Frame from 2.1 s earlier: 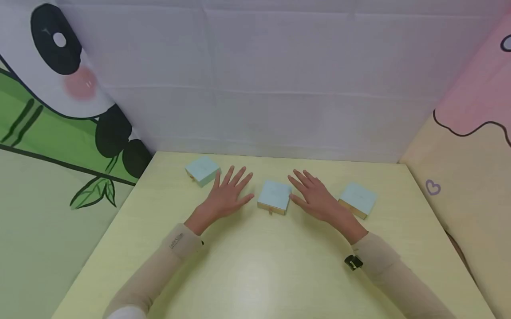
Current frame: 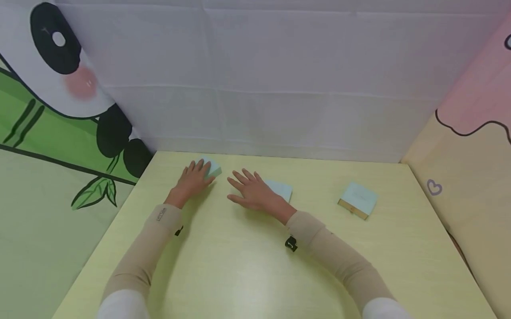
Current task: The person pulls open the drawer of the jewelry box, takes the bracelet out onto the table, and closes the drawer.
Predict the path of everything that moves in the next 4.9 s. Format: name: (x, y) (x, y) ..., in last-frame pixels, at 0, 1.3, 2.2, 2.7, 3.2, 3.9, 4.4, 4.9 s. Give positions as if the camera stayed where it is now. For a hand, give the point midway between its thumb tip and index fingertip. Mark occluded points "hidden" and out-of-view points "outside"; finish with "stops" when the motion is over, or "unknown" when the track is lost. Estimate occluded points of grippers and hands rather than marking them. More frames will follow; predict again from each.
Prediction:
left hand: (205, 169) (207, 170) (204, 171) (202, 177) (205, 169) (204, 178) stops
right hand: (222, 187) (219, 189) (217, 192) (222, 190) (225, 191) (225, 190) (220, 187) (218, 176)

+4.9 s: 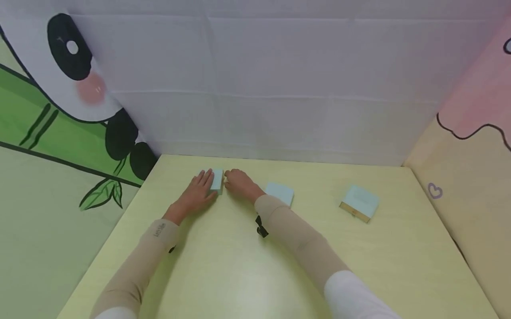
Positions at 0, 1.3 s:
right hand: (221, 178) (231, 181)

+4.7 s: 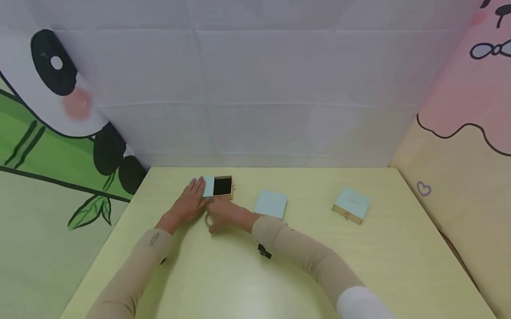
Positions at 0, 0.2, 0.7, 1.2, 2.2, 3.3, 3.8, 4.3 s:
right hand: (202, 218) (202, 219) (202, 216) (229, 185) (228, 187) (210, 189) (213, 185) (233, 186)

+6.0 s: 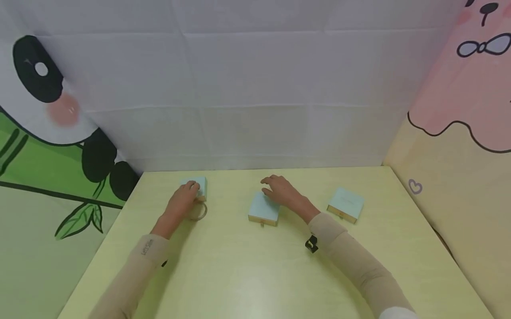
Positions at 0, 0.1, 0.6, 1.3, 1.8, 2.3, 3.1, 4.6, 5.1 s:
left hand: (195, 193) (200, 192) (253, 201) (266, 207) (266, 209) (265, 209) (260, 211) stops
right hand: (256, 187) (258, 187) (275, 193) (283, 200) (282, 202) (282, 202) (279, 199) stops

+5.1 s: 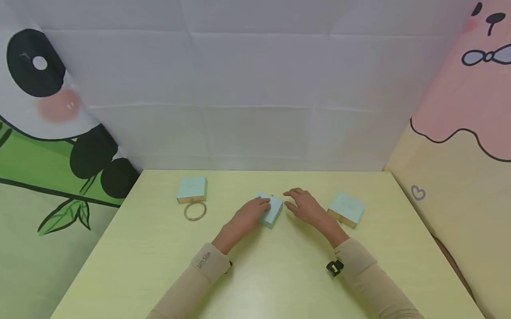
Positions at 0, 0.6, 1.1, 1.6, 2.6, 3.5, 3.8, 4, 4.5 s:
light blue jewelry box: (267, 210) (266, 208) (262, 206) (259, 203) (263, 200) (264, 199) (263, 200) (263, 200) hidden
left hand: (258, 211) (269, 206) (263, 204) (257, 205) stops
right hand: (277, 198) (276, 196) (276, 197) (274, 198) (282, 199) (286, 193) (271, 193) (267, 196) (266, 197)

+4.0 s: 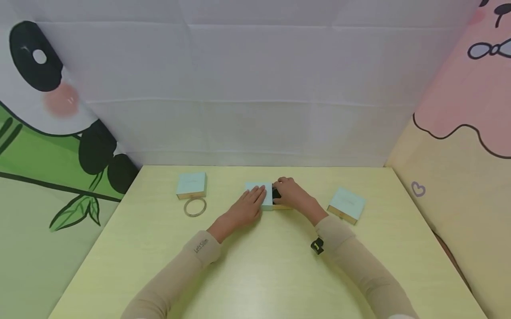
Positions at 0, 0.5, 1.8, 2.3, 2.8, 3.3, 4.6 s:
silver bangle bracelet: (281, 195) (281, 195) (283, 193) (282, 193) (282, 192) (282, 192) (269, 216)
right hand: (267, 192) (266, 193) (269, 195) (267, 194) (269, 196) (268, 194) (255, 221)

